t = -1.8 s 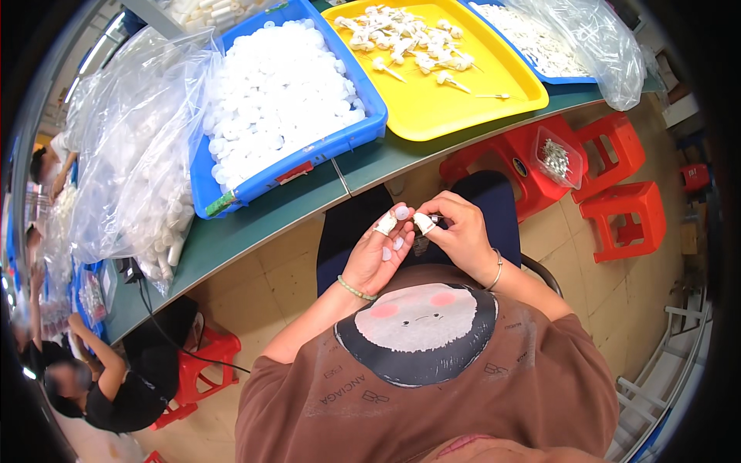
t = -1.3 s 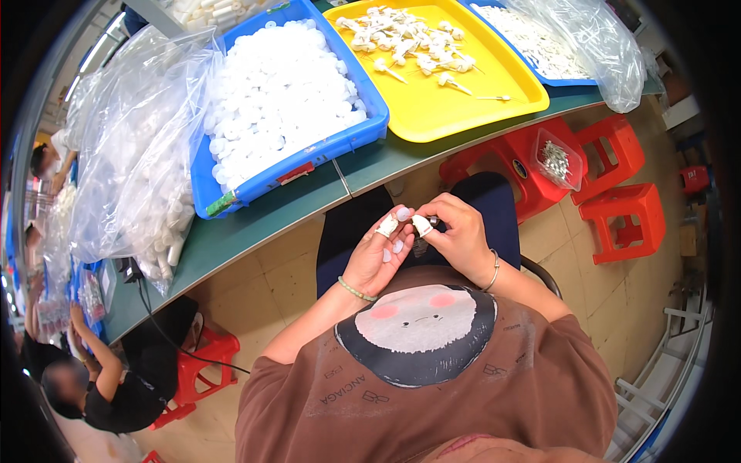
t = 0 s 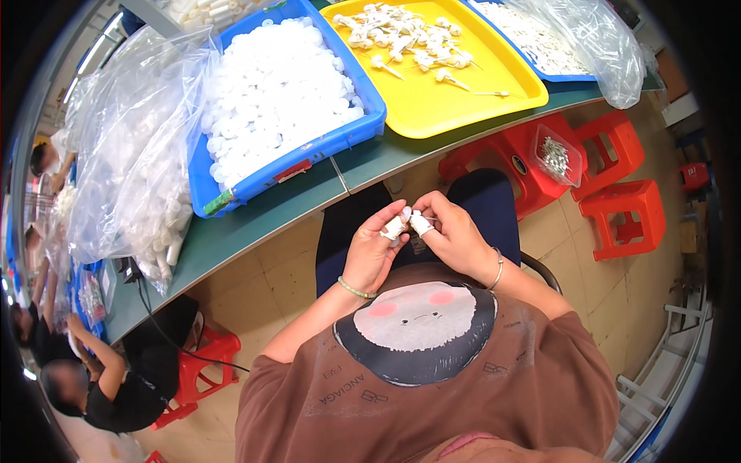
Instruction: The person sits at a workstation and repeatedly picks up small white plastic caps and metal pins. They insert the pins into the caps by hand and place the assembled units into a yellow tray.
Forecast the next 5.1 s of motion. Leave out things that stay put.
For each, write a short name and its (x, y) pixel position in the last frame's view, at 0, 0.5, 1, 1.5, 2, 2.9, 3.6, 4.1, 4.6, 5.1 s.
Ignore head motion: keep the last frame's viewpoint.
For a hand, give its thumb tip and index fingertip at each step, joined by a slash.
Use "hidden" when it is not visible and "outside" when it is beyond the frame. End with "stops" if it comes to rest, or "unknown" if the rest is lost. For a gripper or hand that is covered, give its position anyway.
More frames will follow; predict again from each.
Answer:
white plastic cap: (406, 213) (408, 220) (410, 219) (399, 214) (394, 212) (395, 210) (434, 131) hidden hidden hidden
thin pin with white stem: (424, 216) (421, 219) (419, 222) (417, 225) (414, 220) (410, 213) (448, 135) hidden hidden hidden
left hand: (397, 220)/(401, 203) (404, 232)/(406, 212) (406, 228)/(407, 213) (393, 216)/(397, 206) (387, 214)/(392, 204) (389, 217)/(389, 202) (400, 223)/(404, 202) (387, 232)/(393, 213) (387, 222)/(392, 209) (389, 219)/(394, 208)
right hand: (420, 223)/(422, 215) (421, 229)/(421, 225) (417, 232)/(416, 227) (529, 59)/(526, 54) (552, 51)/(547, 40) (437, 215)/(427, 202) (459, 147)/(461, 133) (580, 117)/(579, 110) (559, 169)/(553, 152) (552, 170)/(550, 156)

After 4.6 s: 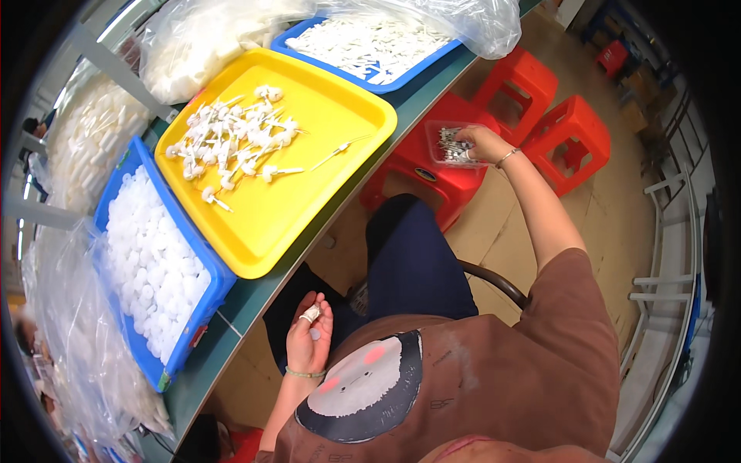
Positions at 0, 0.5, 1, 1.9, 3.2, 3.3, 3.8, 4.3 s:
bunch of wired pins: hidden hidden (449, 138) (459, 129) (509, 116) (514, 116) (315, 108) (270, 203)
right hand: (470, 153)/(456, 138) (463, 157)/(456, 144) (458, 157)/(451, 141) (459, 133)/(459, 123) (513, 101)/(504, 104) (519, 101)/(511, 104) (300, 104)/(295, 101) (274, 179)/(252, 172)

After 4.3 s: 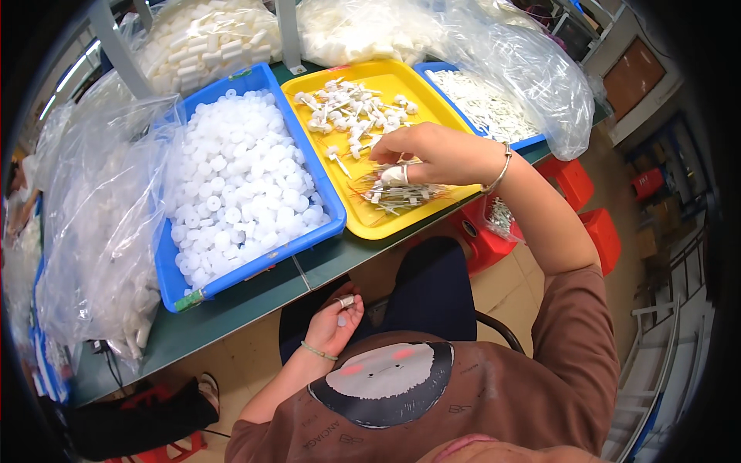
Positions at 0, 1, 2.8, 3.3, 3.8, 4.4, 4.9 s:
white plastic cap: hidden (363, 301) (367, 295) (363, 293) (358, 293) (354, 295) (352, 291)
thin pin with white stem: hidden (447, 168) (392, 302) (373, 299) (351, 293) (371, 295) (368, 293)
left hand: (347, 299)/(350, 286) (362, 301)/(370, 285) (358, 303)/(360, 280) (357, 299)/(359, 284) (353, 299)/(359, 286) (350, 299)/(355, 288) (345, 295)/(352, 283)
right hand: (403, 171)/(385, 156) (466, 164)/(465, 160) (385, 304)/(386, 292) (383, 308)/(377, 294) (371, 302)/(374, 294) (498, 138)/(489, 130) (493, 133)/(487, 128)

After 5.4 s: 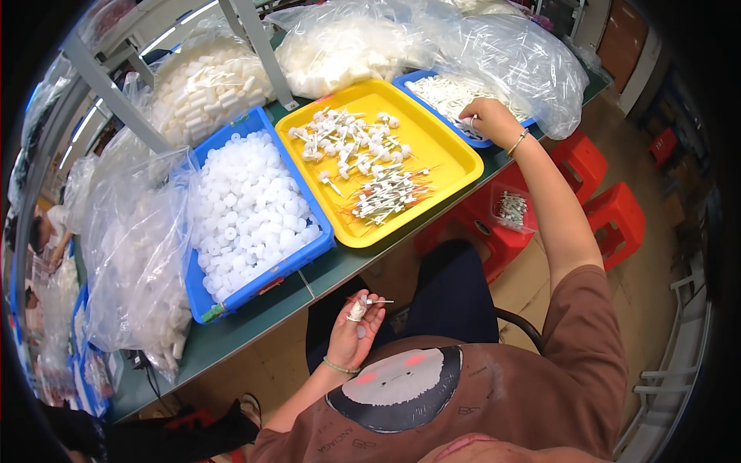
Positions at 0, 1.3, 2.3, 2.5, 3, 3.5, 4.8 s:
white plastic cap: (360, 331) (362, 341) (362, 334) (363, 335) (362, 333) (361, 332) (377, 306)
left hand: (357, 304)/(365, 293) (362, 310)/(370, 303) (360, 306)/(369, 296) (361, 306)/(371, 295) (371, 314)/(368, 296) (351, 308)/(368, 305) (370, 313)/(376, 291)
right hand: (472, 120)/(463, 115) (392, 315)/(382, 306) (393, 316)/(386, 304) (392, 314)/(387, 305) (390, 300)/(388, 292) (416, 148)/(396, 135) (381, 189)/(372, 183)

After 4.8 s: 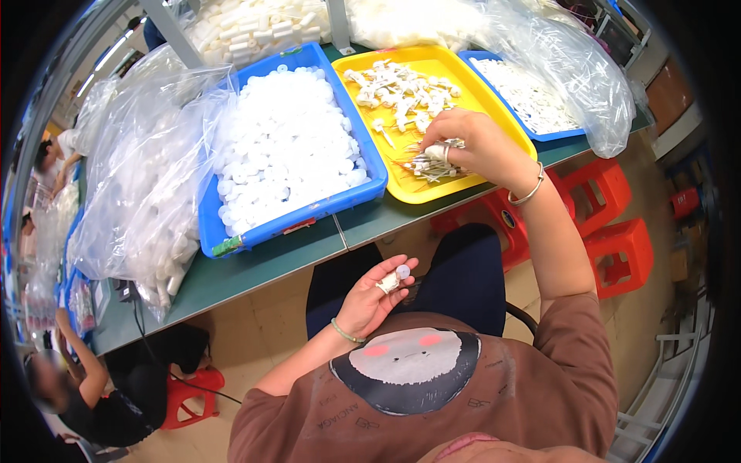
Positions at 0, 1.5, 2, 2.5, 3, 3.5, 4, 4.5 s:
white plastic cap: (402, 272) (386, 262) (397, 266) (396, 267) (396, 271) (393, 274) (389, 266) (387, 267)
thin pin with white stem: hidden (399, 265) (415, 271) (403, 271) (408, 276) (412, 280) (408, 266) (408, 268)
left hand: (393, 277)/(402, 256) (374, 267)/(384, 259) (392, 275)/(390, 253) (391, 276)/(394, 259) (392, 282)/(395, 265) (390, 280)/(392, 269) (383, 272)/(387, 258) (381, 274)/(385, 261)
right hand: (440, 150)/(432, 142) (418, 282)/(404, 263) (416, 281)/(409, 261) (416, 280)/(408, 264) (409, 280)/(411, 273) (437, 257)/(443, 245) (523, 117)/(518, 113) (520, 115)/(516, 109)

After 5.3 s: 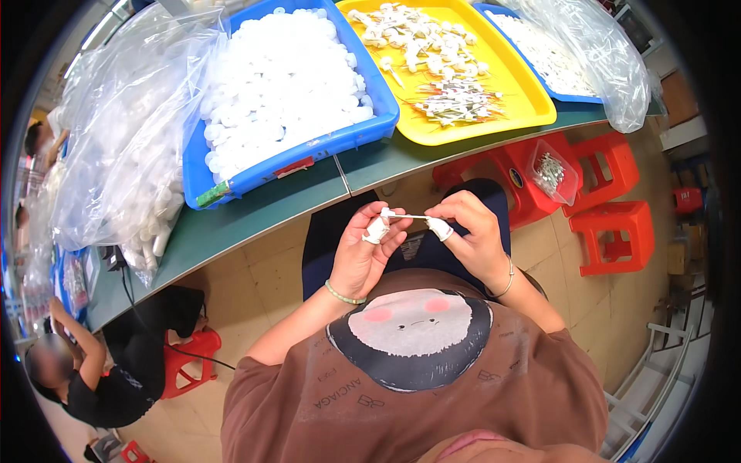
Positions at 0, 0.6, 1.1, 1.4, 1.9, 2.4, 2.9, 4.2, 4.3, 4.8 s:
handful of white plastic caps: hidden hidden hidden hidden hidden (307, 109) (274, 81) (397, 231) stops
thin pin with white stem: hidden hidden hidden hidden hidden hidden (437, 62) (415, 217) stops
left hand: (379, 220)/(384, 207) (392, 226)/(394, 208) (398, 226)/(398, 204) (393, 258)/(393, 196) (322, 118)/(321, 94) (312, 117)/(303, 102) (278, 75)/(285, 71) (389, 214)/(408, 211) (387, 214)/(406, 211) (395, 218)/(404, 208)
right hand: (437, 226)/(434, 213) (436, 222)/(429, 213) (422, 229)/(417, 216) (482, 80)/(471, 58) (517, 96)/(513, 75) (458, 111)/(447, 100) (459, 69)/(447, 59) (420, 227)/(430, 218) stops

